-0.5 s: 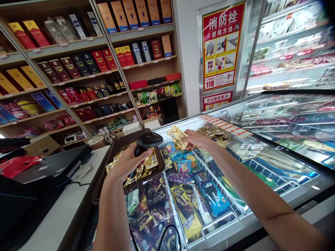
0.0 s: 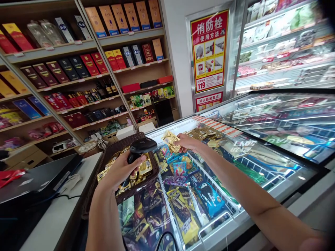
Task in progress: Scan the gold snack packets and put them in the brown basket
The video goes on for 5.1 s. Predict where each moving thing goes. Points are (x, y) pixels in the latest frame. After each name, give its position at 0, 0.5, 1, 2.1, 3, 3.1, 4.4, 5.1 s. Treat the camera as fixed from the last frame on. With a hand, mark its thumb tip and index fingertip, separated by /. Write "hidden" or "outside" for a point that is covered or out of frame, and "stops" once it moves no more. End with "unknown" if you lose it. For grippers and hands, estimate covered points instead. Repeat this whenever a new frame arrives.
black handheld barcode scanner: (140, 148) (127, 149) (78, 168) (123, 146) (137, 146) (137, 146) (68, 168) (69, 168)
gold snack packet: (171, 140) (197, 132) hidden hidden hidden hidden hidden hidden
left hand: (149, 157)/(142, 161) (136, 158)/(128, 163) (89, 170)/(85, 178) (129, 152)/(124, 161) (144, 154)/(136, 163) (145, 155)/(137, 165) (80, 170)/(77, 180) (81, 169)/(80, 179)
right hand: (172, 145)/(173, 142) (196, 134)/(200, 131) (137, 168)/(145, 170) (170, 139)/(173, 139) (173, 136)/(175, 137) (173, 136)/(175, 137) (124, 175)/(127, 170) (116, 188)/(116, 175)

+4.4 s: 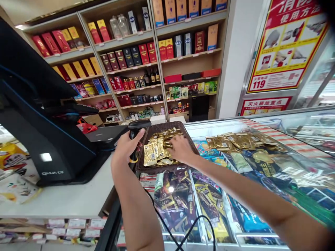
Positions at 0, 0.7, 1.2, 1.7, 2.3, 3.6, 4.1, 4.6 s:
black handheld barcode scanner: (138, 126) (140, 126) (172, 120) (194, 127) (192, 125) (141, 127) (155, 122) (179, 123)
gold snack packet: hidden (153, 150) (205, 136) (219, 128) (221, 129) hidden hidden hidden
gold snack packet: hidden hidden hidden hidden hidden (154, 146) (184, 143) (227, 130)
left hand: (146, 130)/(140, 138) (149, 129)/(143, 137) (181, 127)/(170, 134) (202, 137)/(190, 140) (200, 135)/(186, 140) (149, 131)/(143, 138) (163, 128)/(155, 135) (187, 132)/(174, 137)
right hand: (166, 149)/(168, 146) (156, 158)/(156, 147) (203, 137)/(204, 136) (220, 128)/(222, 130) (223, 127)/(227, 130) (151, 157)/(156, 152) (186, 134)/(185, 134) (224, 123)/(227, 123)

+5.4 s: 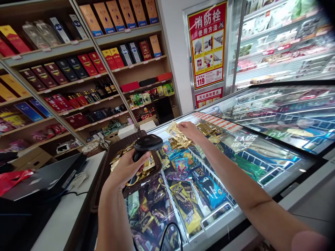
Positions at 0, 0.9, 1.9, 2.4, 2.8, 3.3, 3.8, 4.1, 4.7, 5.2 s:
black handheld barcode scanner: (146, 144) (109, 153) (83, 163) (132, 144) (136, 143) (138, 143) (128, 144) (115, 146) (82, 171) (82, 167)
gold snack packet: hidden hidden (131, 156) (171, 132) (173, 132) (177, 130) (189, 129) hidden hidden hidden
left hand: (154, 154)/(145, 161) (117, 161)/(111, 169) (92, 166)/(91, 174) (139, 153)/(131, 160) (144, 153)/(136, 158) (147, 152)/(140, 158) (136, 153)/(129, 162) (124, 154)/(118, 161) (93, 172)/(91, 178) (92, 168)/(92, 176)
right hand: (178, 126)/(177, 131) (191, 136)/(189, 131) (134, 156)/(137, 158) (175, 129)/(177, 131) (177, 128)/(179, 131) (179, 127)/(181, 129) (191, 127)/(193, 129) (208, 123)/(209, 125) (141, 157)/(145, 155) (121, 175)/(123, 166)

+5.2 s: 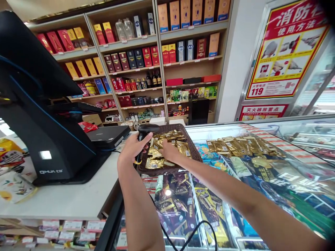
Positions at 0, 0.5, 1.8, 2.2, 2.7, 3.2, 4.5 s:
black handheld barcode scanner: (147, 130) (179, 120) (201, 126) (175, 122) (145, 134) (150, 130) (206, 132)
gold snack packet: hidden (219, 131) (243, 125) hidden hidden hidden hidden
gold snack packet: hidden hidden hidden hidden hidden (179, 140) (231, 133)
left hand: (155, 133)/(149, 140) (188, 126)/(178, 133) (212, 135)/(196, 140) (185, 132)/(172, 137) (154, 138)/(146, 142) (159, 133)/(151, 140) (214, 144)/(198, 145)
right hand: (161, 151)/(163, 145) (220, 132)/(220, 130) (248, 125)/(244, 124) unknown

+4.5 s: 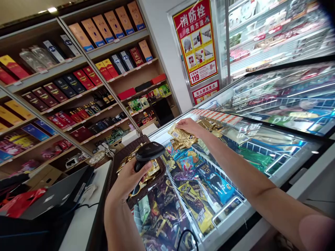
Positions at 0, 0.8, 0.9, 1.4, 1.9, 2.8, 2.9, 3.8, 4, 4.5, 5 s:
black handheld barcode scanner: (148, 153) (128, 156) (118, 160) (82, 186) (85, 183) (94, 172) (99, 168) (145, 156) (145, 157) (143, 154) (128, 160)
gold snack packet: (178, 133) (192, 134) hidden hidden hidden hidden hidden hidden hidden hidden hidden
gold snack packet: hidden hidden hidden hidden hidden (133, 156) (142, 154) (178, 142) (181, 142) (182, 150) (180, 150)
left hand: (155, 163)/(148, 167) (135, 164)/(130, 169) (127, 165)/(123, 172) (93, 183)/(93, 191) (96, 180)/(97, 188) (104, 172)/(105, 179) (108, 170)/(109, 176) (151, 164)/(147, 166) (153, 166)/(147, 167) (150, 164)/(145, 167) (135, 170)/(128, 175)
right hand: (175, 128)/(176, 129) (192, 127)/(190, 126) (189, 131)/(189, 130) (137, 167)/(139, 161) (124, 172)/(125, 171) (135, 147)/(134, 145) (142, 147)/(145, 144) (171, 133)/(176, 133) (177, 132)/(179, 134) (178, 136)/(178, 133) (169, 142)/(169, 141)

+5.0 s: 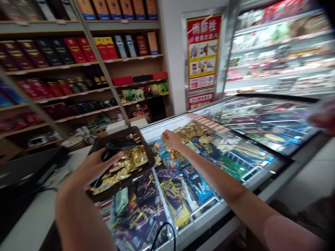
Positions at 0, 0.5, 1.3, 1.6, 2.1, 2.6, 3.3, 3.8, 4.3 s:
black handheld barcode scanner: (118, 146) (86, 157) (123, 143) (141, 144) (142, 143) (120, 145) (84, 158) (101, 144) (128, 138)
gold snack packet: hidden hidden (162, 145) (169, 144) (174, 140) (179, 141) hidden hidden hidden
gold snack packet: hidden hidden hidden hidden hidden hidden hidden (130, 153) (153, 132)
left hand: (125, 156)/(115, 162) (97, 159)/(89, 171) (130, 152)/(124, 158) (148, 152)/(142, 156) (149, 153)/(141, 157) (127, 154)/(119, 159) (94, 161)/(87, 171) (108, 148)/(106, 154) (135, 144)/(129, 151)
right hand: (161, 138)/(161, 137) (137, 168)/(134, 157) (162, 145)/(170, 145) (169, 143)/(176, 143) (179, 143)/(178, 139) (178, 143)/(178, 138) (129, 166)/(129, 162) (129, 155)/(133, 152) (157, 136)/(158, 134)

